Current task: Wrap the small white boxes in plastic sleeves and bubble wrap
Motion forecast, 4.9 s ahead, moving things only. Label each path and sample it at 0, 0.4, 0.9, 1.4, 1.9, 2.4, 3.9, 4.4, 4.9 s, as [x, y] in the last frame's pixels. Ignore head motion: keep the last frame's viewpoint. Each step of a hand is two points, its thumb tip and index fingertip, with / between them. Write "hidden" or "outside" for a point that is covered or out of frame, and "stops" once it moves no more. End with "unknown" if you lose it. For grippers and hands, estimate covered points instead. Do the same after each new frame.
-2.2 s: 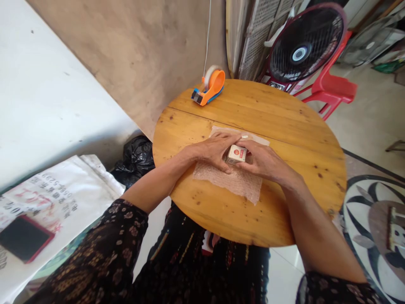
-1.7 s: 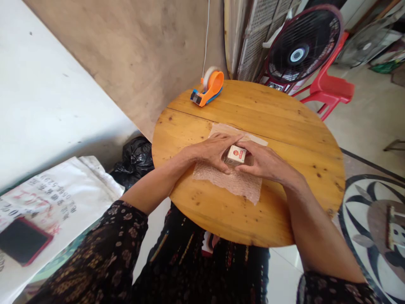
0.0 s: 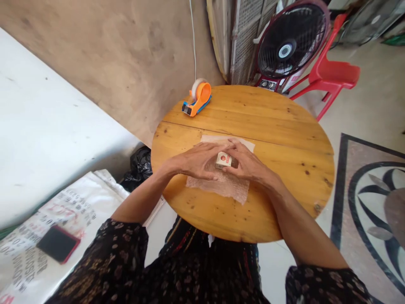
pinkish bubble wrap sheet: [221, 171] [224, 171] [227, 159] [228, 158] [228, 158] [226, 157] stops
left hand: [219, 183]/[231, 149] [211, 195]/[217, 176] [218, 168]/[218, 168] [223, 157]/[221, 158] [223, 157]/[221, 159] [224, 157]/[220, 159] [210, 156]/[203, 161] [211, 160]/[205, 159] [214, 158]/[210, 158]
right hand: [224, 169]/[219, 152] [225, 169]/[220, 154] [229, 156]/[220, 155] [235, 150]/[225, 156] [230, 157]/[229, 159] [230, 154]/[229, 158] [227, 158]/[219, 158] stops

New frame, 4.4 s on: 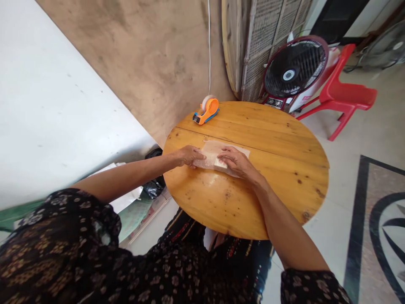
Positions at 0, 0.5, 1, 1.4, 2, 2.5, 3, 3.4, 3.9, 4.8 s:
pinkish bubble wrap sheet: [220, 157] [222, 157] [224, 154] [224, 154] [226, 156] [226, 157] [229, 161] [227, 161] [227, 161] [233, 161]
left hand: [209, 160]/[205, 159] [213, 159]/[209, 159] [215, 155]/[208, 141] [215, 153]/[210, 143] [221, 157]/[221, 158] [220, 156]/[223, 160] [215, 165]/[223, 166] [217, 162]/[223, 163] [220, 165]/[224, 166] [223, 167]/[224, 168]
right hand: [223, 159]/[216, 159] [222, 160]/[215, 157] [222, 159]/[215, 157] [221, 159]/[214, 157] [223, 159]/[220, 155] [223, 158]/[220, 158] [225, 158]/[221, 157] [227, 159]/[225, 158] [227, 157]/[225, 162] [245, 169]/[248, 170]

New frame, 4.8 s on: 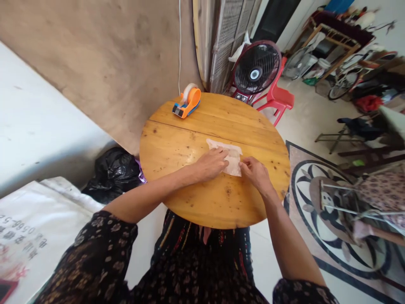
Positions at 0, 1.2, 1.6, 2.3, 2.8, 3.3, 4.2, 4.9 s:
pinkish bubble wrap sheet: [229, 158] [227, 158] [227, 157] [224, 153] [225, 156] [222, 155] [220, 155] [223, 151]
left hand: [223, 165]/[222, 166] [219, 163]/[226, 161] [220, 163]/[228, 158] [218, 164]/[232, 152] [217, 163]/[232, 151] [219, 164]/[226, 154] [220, 160]/[219, 163] [219, 161]/[221, 161]
right hand: [240, 164]/[240, 164] [230, 159]/[226, 160] [229, 160]/[225, 158] [228, 156]/[225, 151] [227, 163]/[219, 156] [224, 164]/[220, 152] [230, 164]/[227, 147] [235, 140]/[233, 140]

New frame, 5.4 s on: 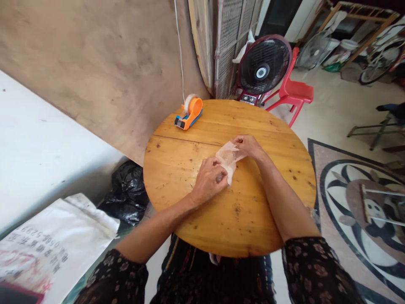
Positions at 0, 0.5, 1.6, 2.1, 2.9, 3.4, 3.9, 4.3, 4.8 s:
right hand: [233, 144]/[234, 147] [228, 146]/[226, 143] [231, 141]/[231, 136] unknown

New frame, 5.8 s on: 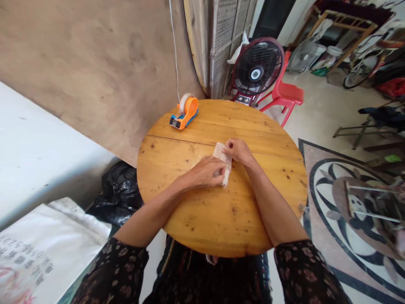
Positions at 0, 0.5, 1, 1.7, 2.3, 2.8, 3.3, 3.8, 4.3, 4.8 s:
pinkish bubble wrap sheet: [223, 162] [224, 161] [223, 159] [223, 163] [221, 169] [220, 175] [215, 178] [218, 183] stops
left hand: [221, 176]/[221, 177] [222, 176]/[221, 177] [220, 176]/[221, 177] [220, 175]/[220, 174] [219, 174]/[220, 174] [216, 174]/[217, 174] [215, 183]/[213, 165] [213, 180]/[221, 174] [211, 183]/[220, 177] [215, 183]/[220, 179]
right hand: [225, 150]/[227, 150] [227, 149]/[227, 149] [227, 145]/[226, 145] [227, 153]/[227, 153] [227, 164]/[227, 165] [225, 175]/[223, 175] [223, 188]/[215, 181] [225, 191]/[215, 187] [225, 193]/[217, 185] [224, 191]/[218, 184]

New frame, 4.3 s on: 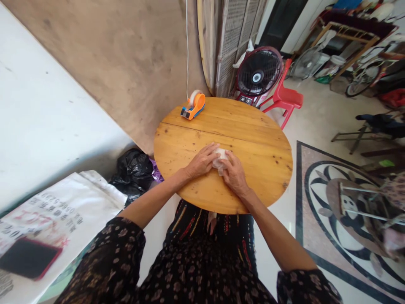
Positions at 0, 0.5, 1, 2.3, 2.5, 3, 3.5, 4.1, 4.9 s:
left hand: [213, 160]/[221, 156] [216, 160]/[221, 157] [218, 153]/[215, 158] [220, 156]/[217, 139] [222, 156]/[219, 139] [223, 154]/[219, 139] [222, 155]/[220, 140] [223, 156]/[223, 142] [224, 154]/[225, 147]
right hand: [224, 168]/[218, 162] [223, 167]/[219, 161] [220, 161]/[223, 147] [223, 155]/[227, 142] [222, 156]/[227, 142] [223, 156]/[229, 141] [227, 154]/[230, 141] [228, 147]/[226, 149] [223, 152]/[219, 154]

